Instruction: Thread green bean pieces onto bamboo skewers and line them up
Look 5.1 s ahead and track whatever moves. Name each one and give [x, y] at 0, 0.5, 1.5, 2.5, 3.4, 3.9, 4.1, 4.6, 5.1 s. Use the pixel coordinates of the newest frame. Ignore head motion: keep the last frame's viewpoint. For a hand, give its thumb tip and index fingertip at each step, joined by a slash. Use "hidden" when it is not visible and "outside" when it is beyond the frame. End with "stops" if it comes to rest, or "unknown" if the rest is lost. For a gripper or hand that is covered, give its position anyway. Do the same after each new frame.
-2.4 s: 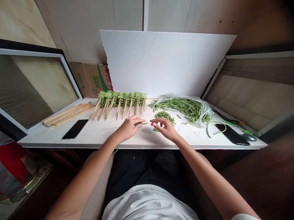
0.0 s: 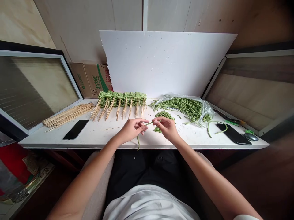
long green bean: [138, 136] [143, 124] [130, 134] [140, 127] [132, 122] [144, 126] [145, 126] [146, 127] [148, 130]
left hand: [149, 127]/[149, 123] [148, 124]/[148, 125] [140, 120]/[141, 122] [148, 128]/[149, 129] [138, 120]/[141, 121] [146, 127]/[150, 121] [147, 127]/[150, 122] [148, 127]/[150, 129] [145, 128]/[147, 133]
right hand: [153, 121]/[152, 122] [150, 125]/[151, 125] [157, 122]/[158, 125] [149, 127]/[150, 127] [155, 125]/[157, 127] [150, 130]/[148, 127] [152, 126]/[151, 126] [149, 128]/[150, 128] [151, 129]/[149, 132]

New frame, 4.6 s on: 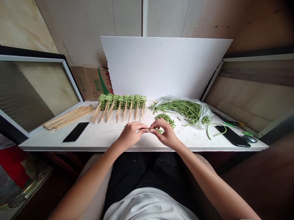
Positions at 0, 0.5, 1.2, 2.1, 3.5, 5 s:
long green bean: [146, 130] [148, 133] [149, 132] hidden [134, 126] [149, 132]
left hand: [148, 129]/[149, 131] [144, 130]/[147, 135] [147, 130]/[148, 133] [156, 139]/[153, 142] [144, 124]/[144, 125] [146, 129]/[147, 133]
right hand: [149, 130]/[150, 131] [150, 131]/[148, 134] [152, 129]/[150, 132] [153, 137]/[155, 140] [155, 123]/[157, 124] [149, 131]/[150, 134]

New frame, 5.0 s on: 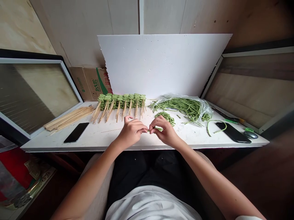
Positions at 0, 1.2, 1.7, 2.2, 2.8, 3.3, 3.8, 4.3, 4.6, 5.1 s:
long green bean: [148, 130] [141, 127] [144, 126] [147, 129] [150, 126] [150, 129] [128, 120] [136, 122] [144, 126] [154, 115]
left hand: [146, 127]/[146, 132] [146, 130]/[146, 124] [148, 127]/[147, 125] [150, 126]/[149, 118] [151, 128]/[150, 127] [151, 129]/[152, 130] [136, 118]/[136, 120] [138, 117]/[139, 120] [146, 122]/[146, 123] [127, 128]/[128, 123]
right hand: [148, 129]/[150, 132] [147, 132]/[145, 129] [148, 129]/[148, 128] [151, 125]/[149, 121] [151, 126]/[152, 126] [149, 128]/[153, 129] [148, 134]/[150, 135] [167, 117]/[167, 117] [148, 125]/[147, 125] [154, 119]/[153, 120]

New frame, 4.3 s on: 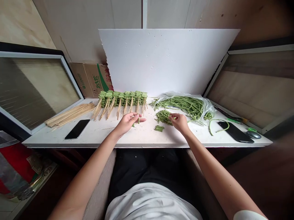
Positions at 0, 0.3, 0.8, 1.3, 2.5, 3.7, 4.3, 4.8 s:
long green bean: [138, 120] [146, 123] [156, 113] [163, 112] [166, 110] stops
bamboo skewer with green bean pieces: [133, 125] [133, 125] [133, 125] hidden [152, 114] stops
left hand: [140, 114]/[141, 117] [148, 120]/[148, 120] [129, 125]/[129, 121] unknown
right hand: [169, 116]/[168, 116] [150, 123]/[149, 123] [156, 117]/[155, 118] [164, 112]/[162, 113] [167, 110]/[164, 111] [165, 112]/[164, 112] stops

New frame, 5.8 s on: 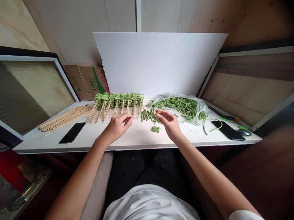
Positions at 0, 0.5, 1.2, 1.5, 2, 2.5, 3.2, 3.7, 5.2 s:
short green bean piece: hidden hidden hidden hidden [156, 127] [155, 125] [160, 114] stops
right hand: [157, 114]/[156, 112] [157, 126]/[155, 126] [159, 127]/[154, 125] [160, 123]/[156, 124] [157, 126]/[156, 126] [157, 125]/[154, 125] [162, 112]/[159, 113] stops

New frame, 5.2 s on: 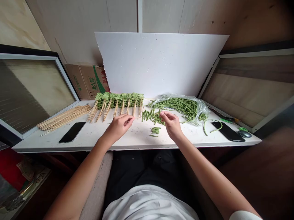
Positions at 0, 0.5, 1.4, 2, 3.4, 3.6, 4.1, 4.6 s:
short green bean piece: hidden hidden [158, 127] [162, 112] stops
right hand: [160, 113]/[159, 115] [158, 115]/[157, 116] [159, 126]/[158, 128] [163, 112]/[161, 112] [162, 113]/[160, 114] [162, 113]/[161, 115] [161, 114]/[162, 116] [159, 116]/[160, 117]

